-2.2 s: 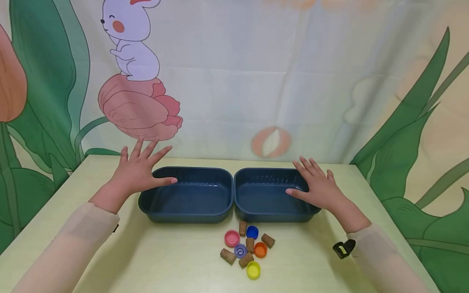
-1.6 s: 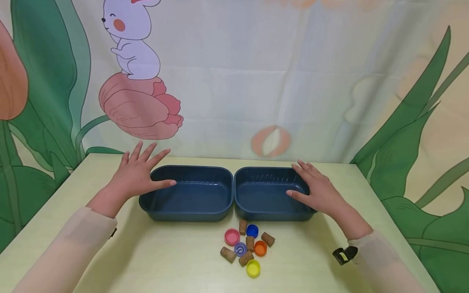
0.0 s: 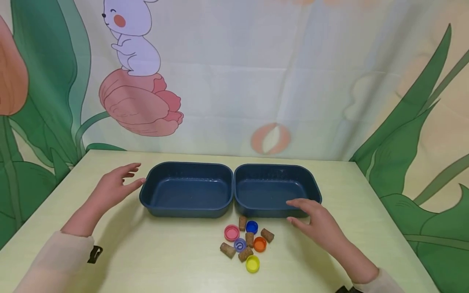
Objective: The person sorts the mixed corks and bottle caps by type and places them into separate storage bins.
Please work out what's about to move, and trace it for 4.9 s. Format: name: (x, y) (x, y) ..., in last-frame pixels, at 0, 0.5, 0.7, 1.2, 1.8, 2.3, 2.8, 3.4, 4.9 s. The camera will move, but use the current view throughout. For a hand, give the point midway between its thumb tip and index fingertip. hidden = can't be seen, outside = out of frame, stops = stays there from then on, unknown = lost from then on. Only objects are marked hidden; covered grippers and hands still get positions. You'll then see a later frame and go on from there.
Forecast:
left hand: (148, 169) (144, 173) (145, 175) (147, 178) (148, 181) stops
right hand: (276, 204) (273, 212) (272, 214) (267, 219) (262, 224) (262, 226) (260, 227) (259, 228) (259, 224)

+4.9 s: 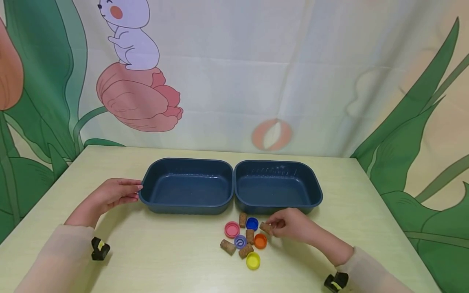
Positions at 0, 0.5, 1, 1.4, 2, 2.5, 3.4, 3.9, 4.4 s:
brown cork: (267, 228) (264, 222) (264, 213) (264, 206) (265, 191) (265, 182) (261, 169) (256, 169) (255, 168)
right hand: (259, 221) (257, 215) (258, 207) (258, 201) (260, 187) (258, 178) (254, 166) (250, 165) (249, 164)

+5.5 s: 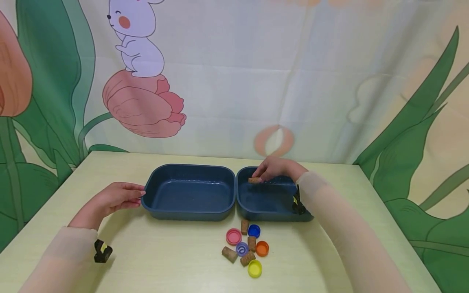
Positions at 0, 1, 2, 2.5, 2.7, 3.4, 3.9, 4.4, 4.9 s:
brown cork: (254, 180) (254, 186) stops
right hand: (249, 175) (248, 180) (249, 184) (249, 183) (249, 182) (255, 168) (264, 173) (267, 196) (260, 221)

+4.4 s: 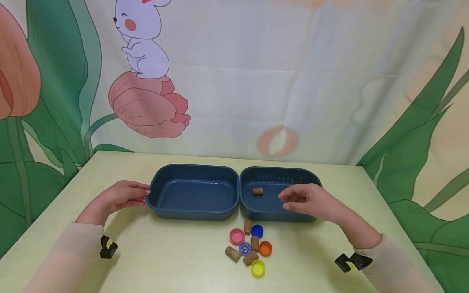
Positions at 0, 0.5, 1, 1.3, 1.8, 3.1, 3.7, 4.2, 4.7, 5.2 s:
orange bottle cap: (265, 248) (265, 248) (265, 248) (265, 248) (265, 248) (266, 248) (268, 239) (264, 227) (258, 210) (245, 186)
right hand: (271, 197) (263, 222) (258, 233) (257, 235) (258, 236) (257, 238) (258, 231) (256, 219) (250, 204) (238, 182)

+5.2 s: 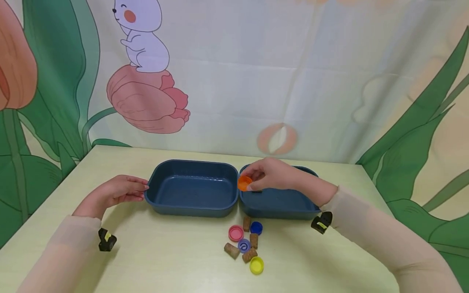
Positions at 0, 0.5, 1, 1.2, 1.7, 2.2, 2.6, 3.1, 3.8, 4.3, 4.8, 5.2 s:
orange bottle cap: (245, 183) (234, 167) (219, 161) (214, 159) (203, 155) (195, 162) (188, 166) (185, 169) (185, 179) (185, 184) (188, 191) (189, 194)
right hand: (238, 180) (228, 165) (216, 160) (212, 158) (202, 155) (194, 160) (188, 163) (185, 166) (184, 175) (184, 180) (188, 185) (189, 187)

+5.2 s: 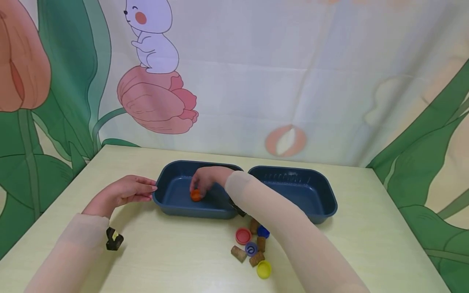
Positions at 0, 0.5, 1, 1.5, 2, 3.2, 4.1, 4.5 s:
right hand: (196, 189) (199, 186) (207, 171) (221, 174) (247, 196) (261, 247) (259, 256) (258, 256)

